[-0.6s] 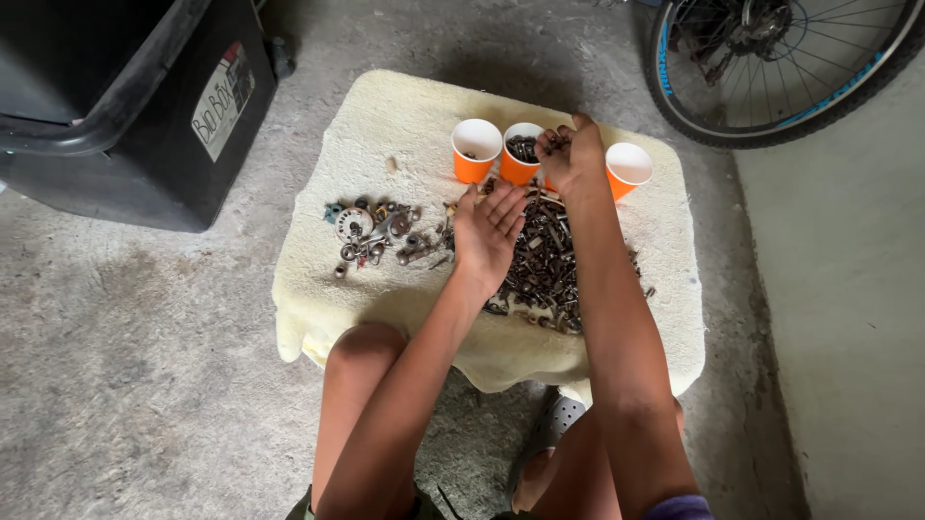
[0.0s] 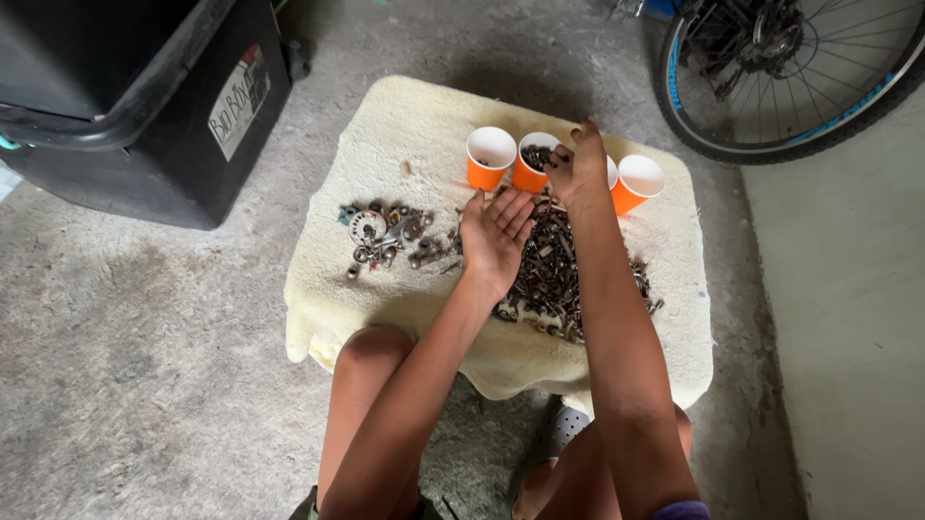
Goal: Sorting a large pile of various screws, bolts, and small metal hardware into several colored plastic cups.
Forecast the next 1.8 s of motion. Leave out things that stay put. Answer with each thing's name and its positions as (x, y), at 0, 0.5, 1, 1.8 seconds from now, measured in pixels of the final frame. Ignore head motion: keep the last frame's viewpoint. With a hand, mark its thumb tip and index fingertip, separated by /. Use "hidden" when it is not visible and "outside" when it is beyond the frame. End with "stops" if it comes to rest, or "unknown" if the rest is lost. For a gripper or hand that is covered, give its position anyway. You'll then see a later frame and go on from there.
left hand: (476, 193)/(517, 189) (483, 195)/(519, 189) (486, 191)/(520, 187) (492, 202)/(522, 196)
right hand: (588, 120)/(572, 130) (581, 112)/(583, 106) (594, 174)/(581, 157) (567, 242)/(572, 228)

